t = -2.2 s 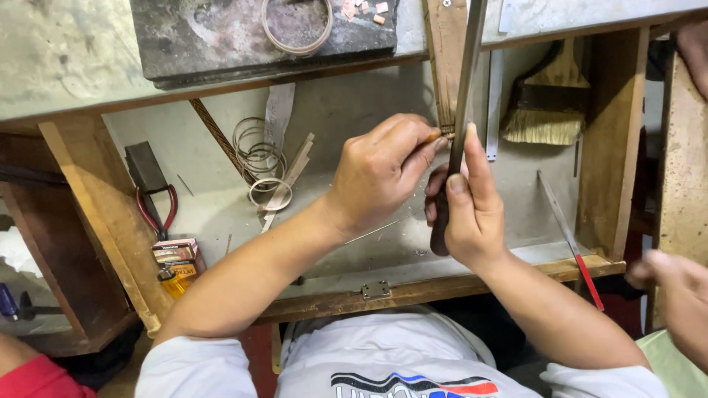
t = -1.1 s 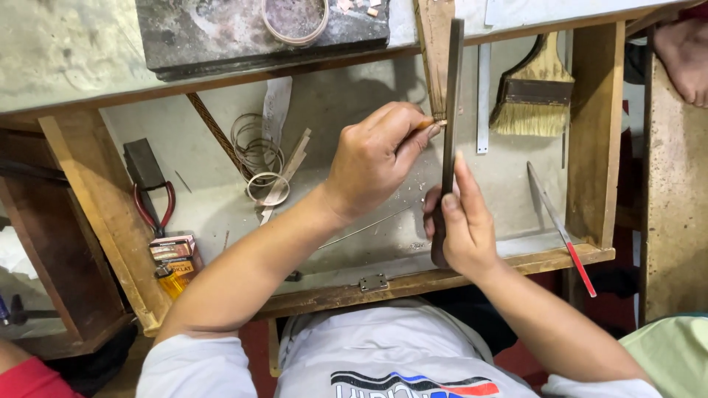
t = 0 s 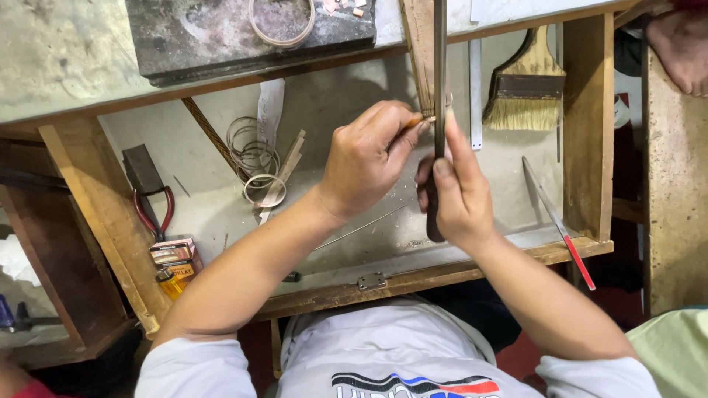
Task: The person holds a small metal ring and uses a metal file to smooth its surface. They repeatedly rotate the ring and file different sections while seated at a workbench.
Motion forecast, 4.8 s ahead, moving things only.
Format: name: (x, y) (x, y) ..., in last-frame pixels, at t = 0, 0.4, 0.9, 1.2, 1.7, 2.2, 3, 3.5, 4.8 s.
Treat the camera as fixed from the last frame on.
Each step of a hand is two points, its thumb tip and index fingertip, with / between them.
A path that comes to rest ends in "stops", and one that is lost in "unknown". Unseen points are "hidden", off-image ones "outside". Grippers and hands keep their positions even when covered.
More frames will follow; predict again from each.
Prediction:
large metal file with dark handle: (439, 113) (437, 146) (601, 126) (591, 136) (595, 133) (603, 147) (607, 171) (592, 160) (581, 188)
silver bangle ring with clasp: (424, 121) (425, 120) (448, 173) (448, 186) (468, 205) (459, 228) stops
left hand: (423, 123)/(417, 128) (424, 122)/(416, 129) (423, 156)/(425, 159) (435, 181)/(439, 185) (445, 211)/(441, 202) (445, 241)/(453, 236) (449, 244)/(460, 238) (447, 237)/(454, 236) (447, 248)/(457, 237)
right hand: (444, 163)/(450, 119) (441, 201)/(448, 162) (529, 192)/(532, 154) (515, 200)/(519, 170) (497, 220)/(488, 196) (479, 233)/(480, 222) (478, 233)/(479, 225) stops

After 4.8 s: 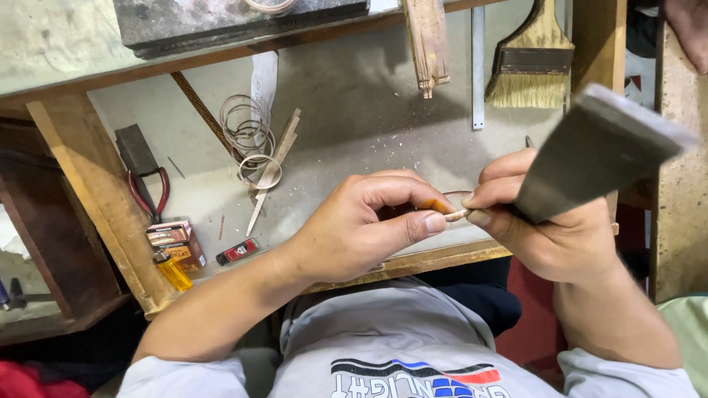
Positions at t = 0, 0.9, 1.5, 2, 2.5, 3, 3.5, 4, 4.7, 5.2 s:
large metal file with dark handle: (586, 160) (571, 97) (611, 117) (596, 165) (575, 117) (545, 107) (563, 128) (505, 93) (552, 116) (577, 133)
silver bangle ring with clasp: (456, 208) (458, 202) (452, 210) (452, 210) (450, 216) (450, 216) (285, 152) (405, 210) (427, 229) (432, 232)
left hand: (443, 224)/(454, 213) (429, 180)/(444, 169) (438, 196)/(453, 210) (441, 195)/(456, 207) (447, 204)/(459, 212) (452, 207)/(453, 204) (300, 144)/(295, 126) (388, 194)/(400, 182) (409, 244)/(423, 240) (416, 255)/(430, 246)
right hand: (473, 209)/(474, 205) (505, 162)/(479, 153) (476, 188)/(465, 172) (474, 194)/(472, 173) (479, 199)/(467, 185) (473, 194)/(462, 184) (490, 181)/(490, 165) (425, 209)/(426, 183) (450, 232)/(451, 221) (458, 238)/(456, 229)

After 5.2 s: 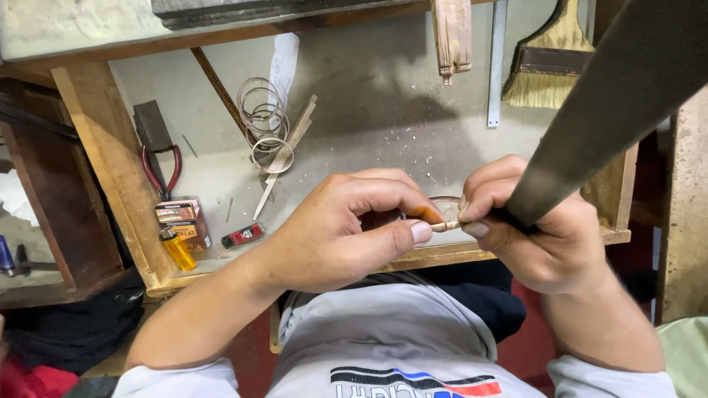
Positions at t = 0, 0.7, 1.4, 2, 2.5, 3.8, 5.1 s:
large metal file with dark handle: (597, 122) (622, 133) (623, 143) (614, 124) (585, 103) (584, 96) (620, 149)
silver bangle ring with clasp: (445, 216) (447, 217) (449, 218) (446, 215) (447, 215) (442, 191) (454, 220)
left hand: (429, 233)/(442, 227) (433, 241)/(446, 231) (436, 239)/(448, 232) (433, 235)/(446, 226) (431, 232)/(442, 223) (430, 183)/(448, 193) (436, 207)/(439, 234)
right hand: (470, 224)/(468, 216) (472, 220)/(472, 216) (474, 225)/(473, 220) (470, 219)/(469, 211) (468, 212)/(466, 206) (480, 178)/(464, 150) (478, 204)/(467, 192)

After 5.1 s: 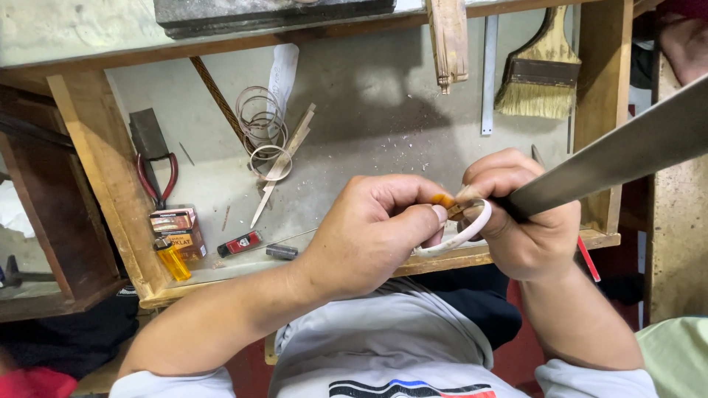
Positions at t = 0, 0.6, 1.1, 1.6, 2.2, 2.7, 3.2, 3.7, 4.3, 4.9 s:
large metal file with dark handle: (614, 155) (512, 135) (498, 146) (526, 122) (555, 112) (542, 87) (483, 87) (492, 119) (502, 201) (458, 100)
silver bangle ring with clasp: (457, 224) (263, 150) hidden hidden hidden hidden hidden hidden hidden hidden
silver bangle ring with clasp: hidden hidden hidden hidden (433, 171) (443, 115) (430, 67) (429, 65) (440, 69) (443, 64)
left hand: (439, 212)/(443, 238) (255, 149)/(227, 125) unknown
right hand: (479, 209)/(468, 197) (462, 206)/(458, 190) (470, 219)/(484, 171) (475, 206)/(478, 175) (475, 189)/(467, 184) (473, 132)/(486, 136) (482, 130)/(452, 146) (471, 195)/(458, 204) (481, 260)/(472, 253) (466, 151)/(434, 170)

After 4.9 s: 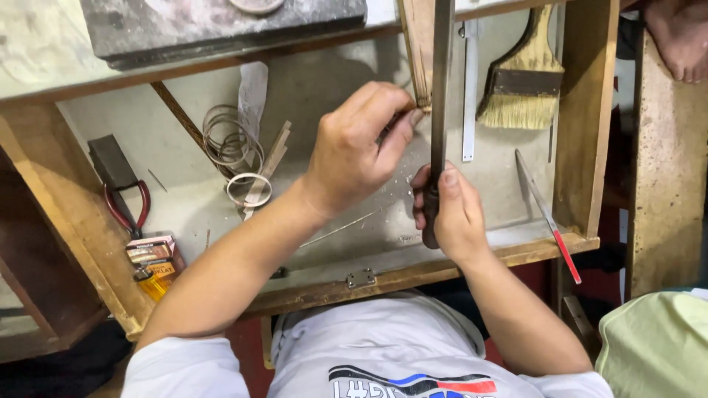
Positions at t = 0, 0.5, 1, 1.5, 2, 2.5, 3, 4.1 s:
large metal file with dark handle: (439, 116) (442, 94) (442, 97) (441, 109) (440, 128) (440, 130) (440, 129) (437, 90)
right hand: (450, 171)/(418, 188) (449, 151)/(419, 175) (444, 160)/(419, 184) (443, 168)/(419, 191) (443, 177)/(421, 201) (442, 179)/(421, 200) (441, 178)/(419, 201) (443, 140)/(420, 168)

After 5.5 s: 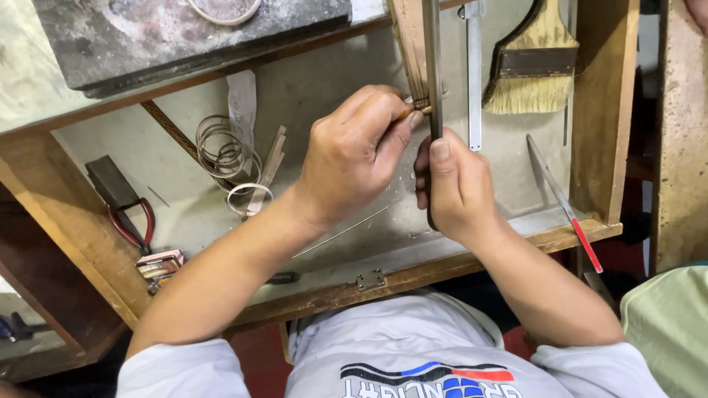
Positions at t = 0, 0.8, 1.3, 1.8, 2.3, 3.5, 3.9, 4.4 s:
large metal file with dark handle: (435, 97) (434, 128) (465, 146) (589, 145) (617, 152) (497, 97) (438, 127) (437, 118)
silver bangle ring with clasp: (420, 111) (420, 113) (420, 116) (452, 188) (476, 228) (429, 106) (422, 111) (420, 114)
left hand: (411, 114)/(398, 129) (414, 115)/(400, 128) (417, 121)/(403, 128) (432, 187)/(434, 193) (456, 216)/(453, 222) (414, 116)/(410, 117) stops
right hand: (440, 150)/(420, 176) (441, 192)/(424, 210) (464, 207)/(444, 219) (498, 210)/(487, 211) (514, 209)/(490, 178) (477, 141)/(446, 144) (438, 191)/(414, 206) (445, 167)/(416, 189)

